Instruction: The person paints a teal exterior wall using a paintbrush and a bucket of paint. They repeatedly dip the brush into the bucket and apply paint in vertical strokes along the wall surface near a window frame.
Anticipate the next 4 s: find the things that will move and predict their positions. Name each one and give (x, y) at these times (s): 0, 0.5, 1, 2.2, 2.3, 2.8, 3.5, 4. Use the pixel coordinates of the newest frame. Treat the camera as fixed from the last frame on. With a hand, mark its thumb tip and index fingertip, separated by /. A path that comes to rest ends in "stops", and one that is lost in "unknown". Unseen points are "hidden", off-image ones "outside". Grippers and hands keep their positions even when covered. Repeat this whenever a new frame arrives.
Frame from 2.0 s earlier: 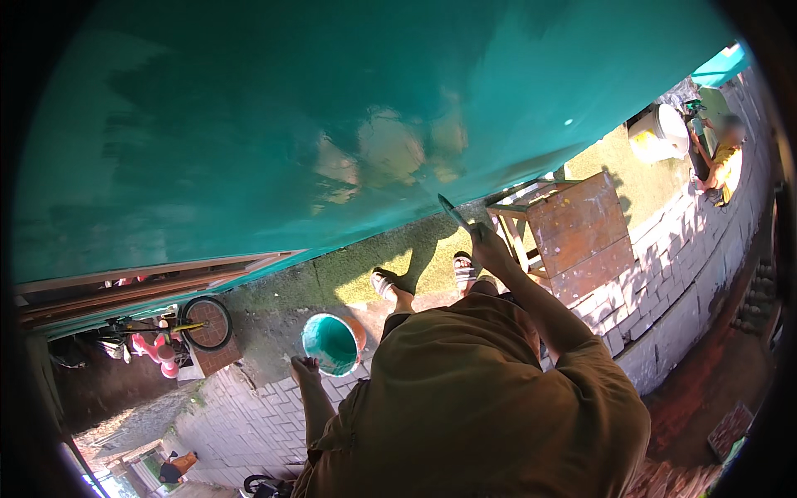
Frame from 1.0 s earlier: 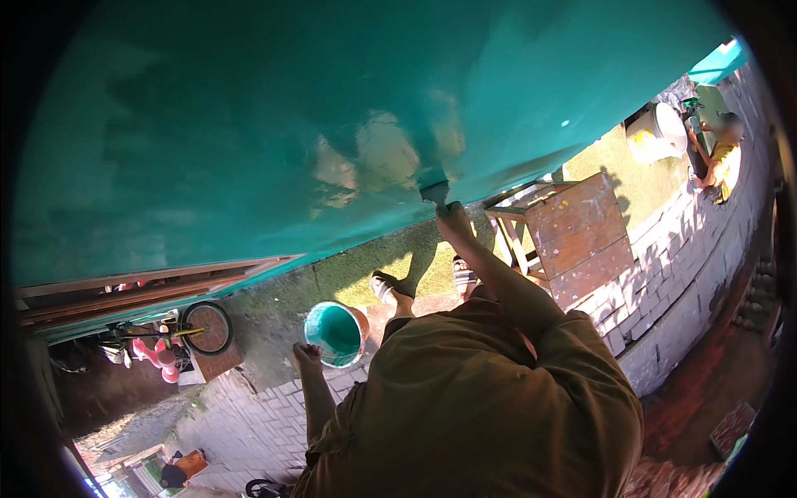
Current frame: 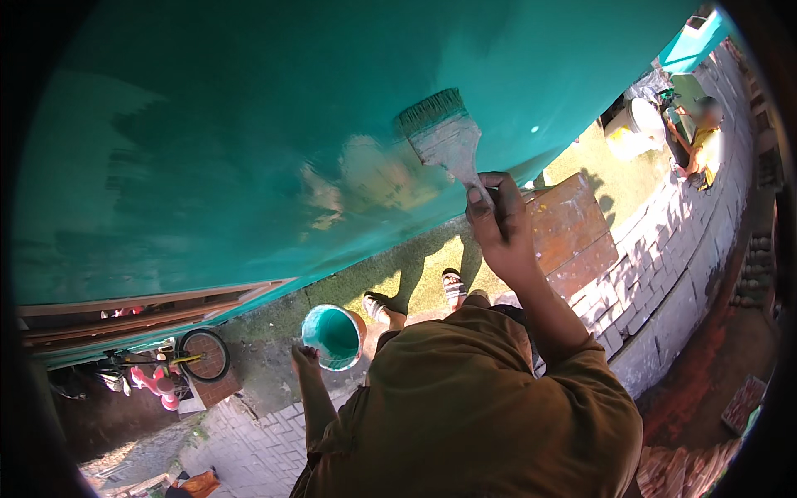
wide paintbrush: (451, 147) (457, 197) (457, 162) (295, 326) (287, 329) (277, 331) (278, 323) (268, 327)
small bucket of teal paint: (334, 337) (333, 333) (331, 336) (271, 349) (265, 354) (256, 359) (243, 359) (240, 354)
left hand: (296, 343)/(301, 350) (293, 339)/(299, 344) (295, 338)/(302, 342) (252, 334)/(262, 339) (246, 336)/(256, 341) (229, 341)/(246, 339) (215, 341)/(234, 336) (213, 343)/(231, 337)
right hand: (473, 192)/(473, 190) (465, 216)/(463, 224) (474, 181)/(467, 193) (314, 327)/(313, 318) (298, 329)/(300, 322) (274, 325)/(286, 323) (272, 319)/(282, 316) (267, 308)/(278, 313)

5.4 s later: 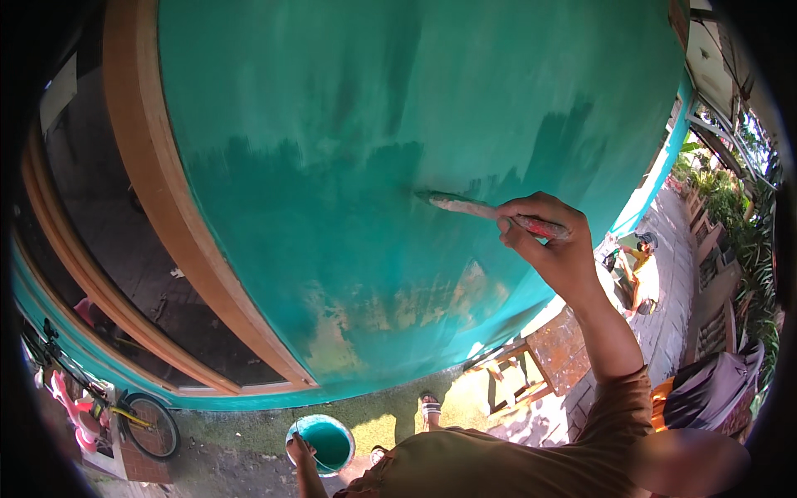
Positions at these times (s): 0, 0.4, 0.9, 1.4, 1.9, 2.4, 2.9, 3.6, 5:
wide paintbrush: (479, 210) (500, 93) (456, 216) (444, 228) (432, 241) (440, 245) (448, 249) (573, 67) (543, 150)
small bucket of teal paint: (321, 444) (322, 460) (324, 469) (323, 469) (326, 468) (321, 484) (334, 489) (344, 470) (343, 464)
left hand: (293, 430)/(301, 440) (300, 445)/(306, 452) (298, 458)/(306, 463) (300, 455)/(307, 461) (302, 457)/(310, 463) (302, 471)/(309, 476) (308, 479)/(317, 484) (321, 464)/(329, 469) (320, 447)/(329, 454)
right hand: (508, 228)/(504, 214) (536, 97)/(523, 87) (483, 223)/(475, 209) outside (452, 265)/(441, 249) outside (467, 274)/(458, 259) (560, 69)/(557, 49) (559, 175)/(552, 157)

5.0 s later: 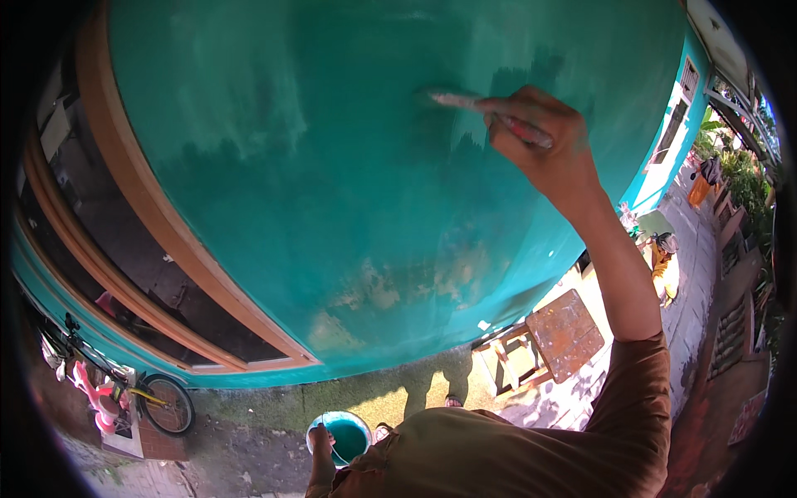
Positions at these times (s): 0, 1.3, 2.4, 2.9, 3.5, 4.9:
wide paintbrush: (476, 106) (380, 353) (389, 349) (475, 258) (518, 131) hidden
small bucket of teal paint: (339, 439) (372, 381) (361, 373) (355, 389) (341, 416) (340, 408)
left hand: (318, 422)/(326, 429) (339, 340)/(360, 348) (318, 337)/(340, 344) (310, 367)/(324, 374) (311, 393)/(317, 402) (310, 387)/(316, 397)
right hand: (500, 133)/(486, 112) (375, 356)/(386, 357) (418, 330)/(414, 339) (499, 268)/(491, 258) (547, 151)/(538, 134) outside

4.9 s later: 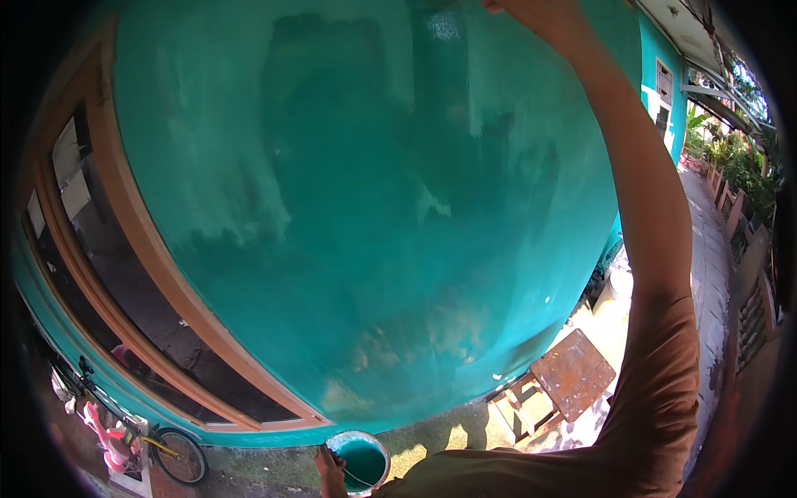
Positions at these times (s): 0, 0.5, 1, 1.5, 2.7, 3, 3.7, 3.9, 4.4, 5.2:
wide paintbrush: hidden (449, 80) (446, 223) (462, 196) (517, 184) (525, 175) (542, 156) (566, 58) (540, 220) (541, 253)
small bucket of teal paint: (355, 462) (358, 467) (358, 460) (360, 465) (367, 462) (365, 460) (369, 463) (370, 459) (376, 459) (383, 458)
left hand: (326, 442)/(331, 451) (330, 447)/(336, 456) (328, 442)/(334, 451) (329, 448)/(333, 456) (337, 441)/(344, 448) (336, 441)/(340, 446) (337, 443)/(343, 450) (339, 441)/(344, 449) (347, 439)/(351, 445) (352, 441)/(355, 448)
right hand: outside (481, 108)/(472, 89) (472, 234)/(462, 223) (488, 231)/(477, 214) (543, 192)/(532, 179) (553, 39)/(542, 31) (567, 159)/(556, 150) (586, 79)/(575, 66) (560, 245)/(553, 232) (553, 283)/(549, 270)

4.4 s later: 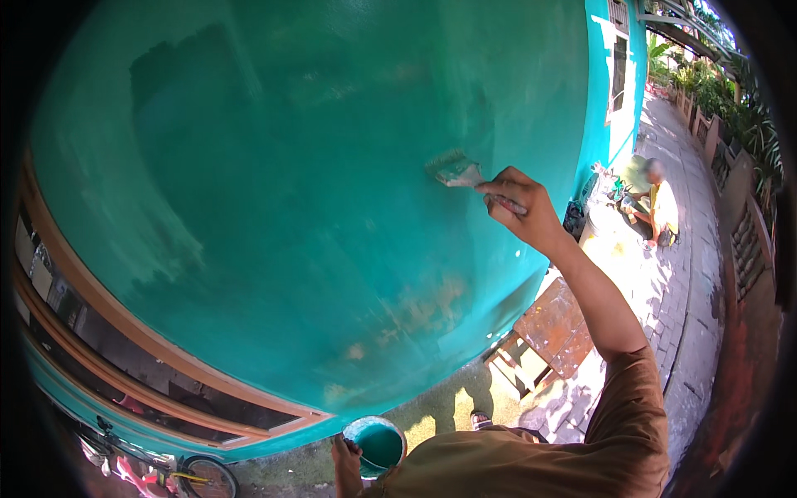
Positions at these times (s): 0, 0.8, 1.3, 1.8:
wide paintbrush: (466, 178) (482, 212) (506, 301) (515, 237)
right hand: (496, 204)/(484, 189) (502, 244)/(494, 230) (524, 303)/(519, 301) (540, 254)/(530, 252)

